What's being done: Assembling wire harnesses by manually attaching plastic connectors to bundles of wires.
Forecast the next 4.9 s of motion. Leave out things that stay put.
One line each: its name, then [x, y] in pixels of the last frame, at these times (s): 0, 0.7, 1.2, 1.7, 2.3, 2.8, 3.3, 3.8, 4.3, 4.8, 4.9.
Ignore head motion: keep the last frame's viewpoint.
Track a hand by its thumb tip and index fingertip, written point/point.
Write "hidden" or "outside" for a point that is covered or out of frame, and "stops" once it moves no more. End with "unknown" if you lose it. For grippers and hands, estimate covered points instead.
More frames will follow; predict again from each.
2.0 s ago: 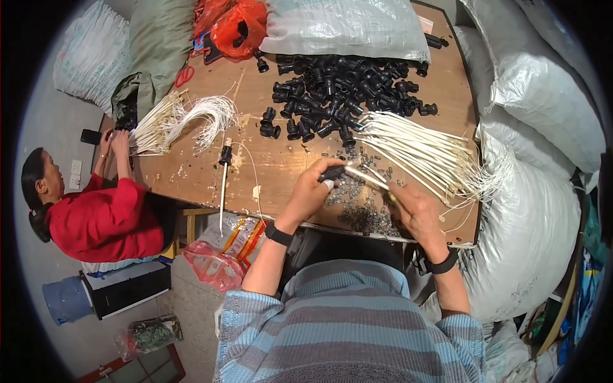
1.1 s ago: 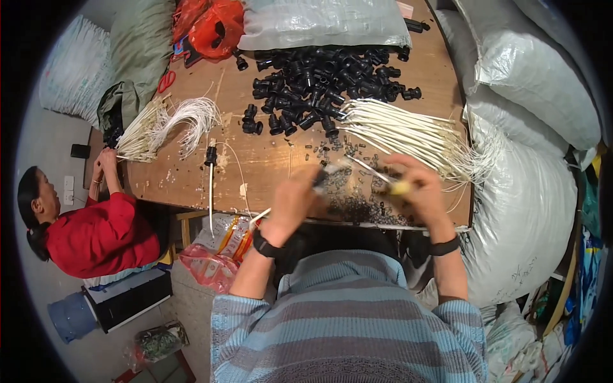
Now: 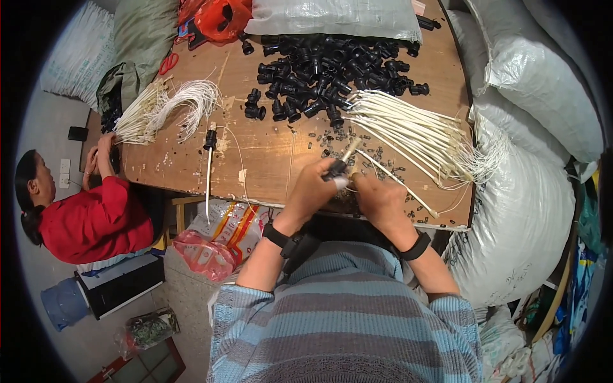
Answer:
black plastic socket connector: [334, 169] [338, 178] [338, 188] [335, 185] [342, 190] [347, 186] [351, 187] [345, 177] [352, 184] [342, 186] [335, 185]
white sleeved wire: [351, 150] [283, 194] [284, 198] [280, 189] [315, 200] [289, 203] [295, 193] [292, 166] [291, 189] [280, 187] [274, 193]
left hand: [337, 182]/[340, 171] [324, 184]/[337, 172] [337, 193]/[344, 175] [333, 186]/[333, 175] [316, 160]/[315, 146] [333, 170]/[338, 161] [344, 177]/[347, 165] [340, 177]/[349, 167] [341, 190]/[350, 176] [329, 192]/[338, 182] [324, 188]/[333, 176]
right hand: [363, 186]/[358, 171] [358, 184]/[357, 177] [354, 193]/[353, 190] [356, 188]/[353, 184] [354, 188]/[351, 181] [359, 178]/[358, 174] [356, 178]/[355, 174] [360, 181]/[355, 174] [355, 192]/[355, 179] [340, 195]/[348, 188] [340, 195]/[347, 187]

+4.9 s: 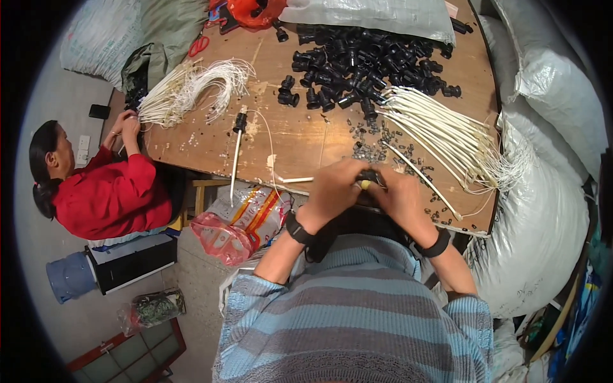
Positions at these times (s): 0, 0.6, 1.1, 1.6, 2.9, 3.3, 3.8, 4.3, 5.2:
black plastic socket connector: [367, 177] [358, 217] [342, 213] [231, 132] stops
white sleeved wire: [305, 180] [379, 201] [361, 206] [216, 180] [221, 164] stops
black plastic socket connector: hidden hidden hidden hidden [341, 142] [342, 147] [355, 158] [362, 162] [363, 174]
white sleeved wire: [421, 175] [421, 175] [421, 175] [421, 175] [382, 151] [377, 159] [404, 170] [384, 139] [308, 186]
left hand: [353, 180]/[364, 169] [364, 219]/[371, 221] [337, 216]/[346, 204] [236, 138]/[225, 122] [340, 147]/[352, 133] [334, 154]/[348, 139] [358, 162]/[374, 152] [360, 167]/[366, 161] [352, 181]/[367, 167]
right hand: [369, 188]/[376, 181] [368, 217]/[368, 212] [374, 222]/[375, 211] [386, 200]/[387, 183] [410, 182]/[404, 168] [410, 185]/[402, 170] [425, 192]/[426, 166] [380, 191]/[385, 183] [380, 179]/[380, 175]

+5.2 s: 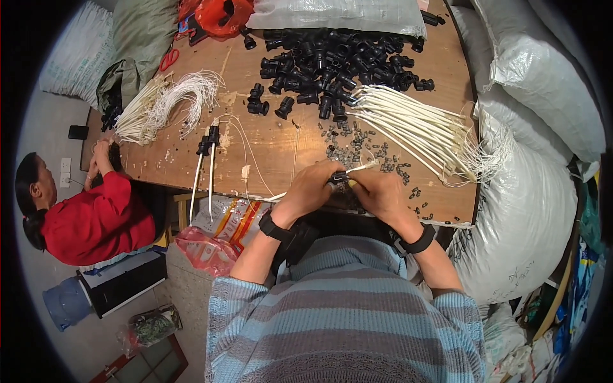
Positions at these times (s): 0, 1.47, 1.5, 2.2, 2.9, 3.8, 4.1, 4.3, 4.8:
black plastic socket connector: [338, 177] [351, 183] [352, 181] [350, 171] [348, 172] [345, 170] [339, 171] [354, 175] [326, 173]
white sleeved wire: [283, 195] [320, 192] [320, 191] [290, 179] [291, 186] [286, 163] [283, 187] [289, 185] [262, 197]
left hand: [328, 185]/[341, 169] [297, 150]/[302, 136] [299, 150]/[305, 135] [342, 163]/[345, 134] [343, 166]/[351, 153] [337, 169]/[346, 156] [339, 177]/[346, 163] [345, 181]/[351, 169] [312, 178]/[317, 165]
right hand: [356, 181]/[355, 177] [361, 172]/[358, 174] [361, 171]/[358, 173] [353, 163]/[350, 167] [354, 168]/[349, 164] [360, 173]/[355, 158] [363, 183]/[354, 169] [358, 180]/[358, 167] [342, 187]/[341, 176]

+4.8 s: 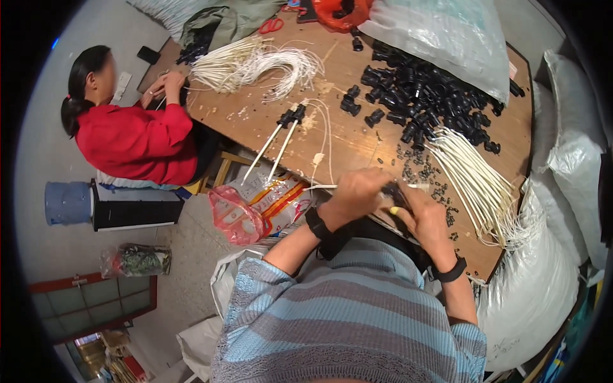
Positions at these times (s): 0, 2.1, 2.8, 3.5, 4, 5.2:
black plastic socket connector: [393, 190] [278, 110] stops
white sleeved wire: [328, 187] [254, 140] stops
black plastic socket connector: [374, 118] [374, 118] [374, 118] [375, 139] [380, 170] [376, 169]
white sleeved wire: hidden hidden hidden [442, 187] [407, 187] [394, 159]
left hand: [377, 189]/[387, 180] [336, 232]/[339, 228] [315, 202]/[320, 192] [374, 144]/[384, 135] [383, 171]/[393, 160] [381, 180]/[388, 167]
right hand: [400, 207]/[403, 197] [368, 234]/[364, 225] [382, 253]/[380, 240] [462, 214]/[468, 206] [435, 214]/[432, 202] [468, 200]/[466, 196]

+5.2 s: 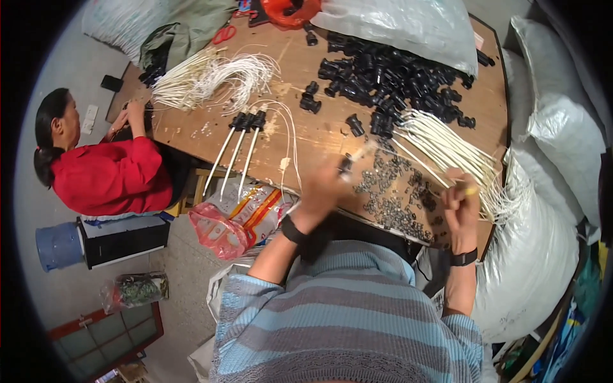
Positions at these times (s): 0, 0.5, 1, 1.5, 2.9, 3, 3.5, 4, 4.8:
black plastic socket connector: [345, 166] [361, 172] [362, 179] [372, 194] [365, 195] [365, 194] [365, 196] [363, 190] [293, 144]
white sleeved wire: [362, 151] [381, 153] [307, 192] [315, 194] [314, 200] [312, 200] [310, 198] [309, 193] [247, 179]
left hand: [352, 176]/[357, 160] [368, 183]/[370, 175] [346, 186]/[363, 172] [357, 196]/[376, 182] [366, 186]/[374, 160] [365, 186]/[371, 165] [356, 180]/[359, 177] [361, 198]/[372, 183] [294, 145]/[291, 136]
right hand: [446, 184]/[443, 180] [381, 202]/[388, 196] [389, 194]/[387, 184] [384, 198]/[380, 185] [375, 188]/[371, 188] [375, 188]/[372, 189] [377, 195]/[378, 187] [392, 206]/[378, 190] [410, 176]/[412, 170]

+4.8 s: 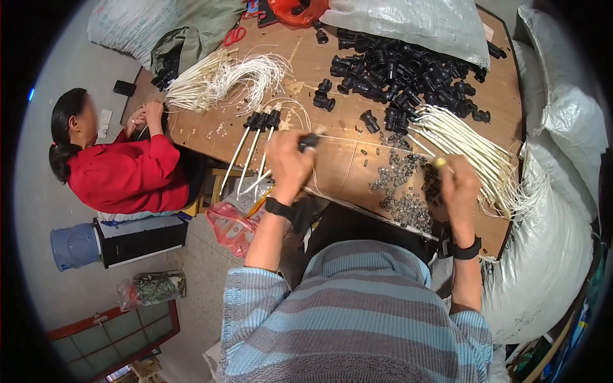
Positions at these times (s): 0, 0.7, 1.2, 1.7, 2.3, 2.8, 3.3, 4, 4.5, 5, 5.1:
black plastic socket connector: [307, 142] [286, 127] stops
white sleeved wire: [262, 178] [277, 164] stops
black plastic socket connector: [370, 122] [359, 130] [358, 153] [410, 185] [377, 173] [386, 180] [388, 187] [384, 191] [382, 202] [396, 191] [393, 188]
white sleeved wire: [427, 150] [439, 165] [394, 169] [341, 177] [397, 160] [329, 186] [330, 183] [323, 194] [322, 199] [361, 190] [326, 190]
left hand: [309, 143]/[305, 134] [353, 136]/[357, 120] [352, 159]/[367, 147] [390, 185]/[408, 177] [377, 180]/[381, 170] [371, 185]/[387, 173] [378, 187]/[391, 173] [374, 196]/[392, 171] [373, 191]/[381, 189] [365, 158]/[378, 141] [379, 170]/[393, 150]
right hand: [426, 172]/[428, 166] [459, 181]/[460, 175] [426, 194]/[422, 183] [422, 188]/[423, 184] [396, 197]/[396, 182] [404, 188]/[403, 181] [401, 190]/[398, 181] [394, 196]/[390, 184] [391, 198]/[389, 191] [405, 186]/[404, 182] [405, 182]/[404, 179]

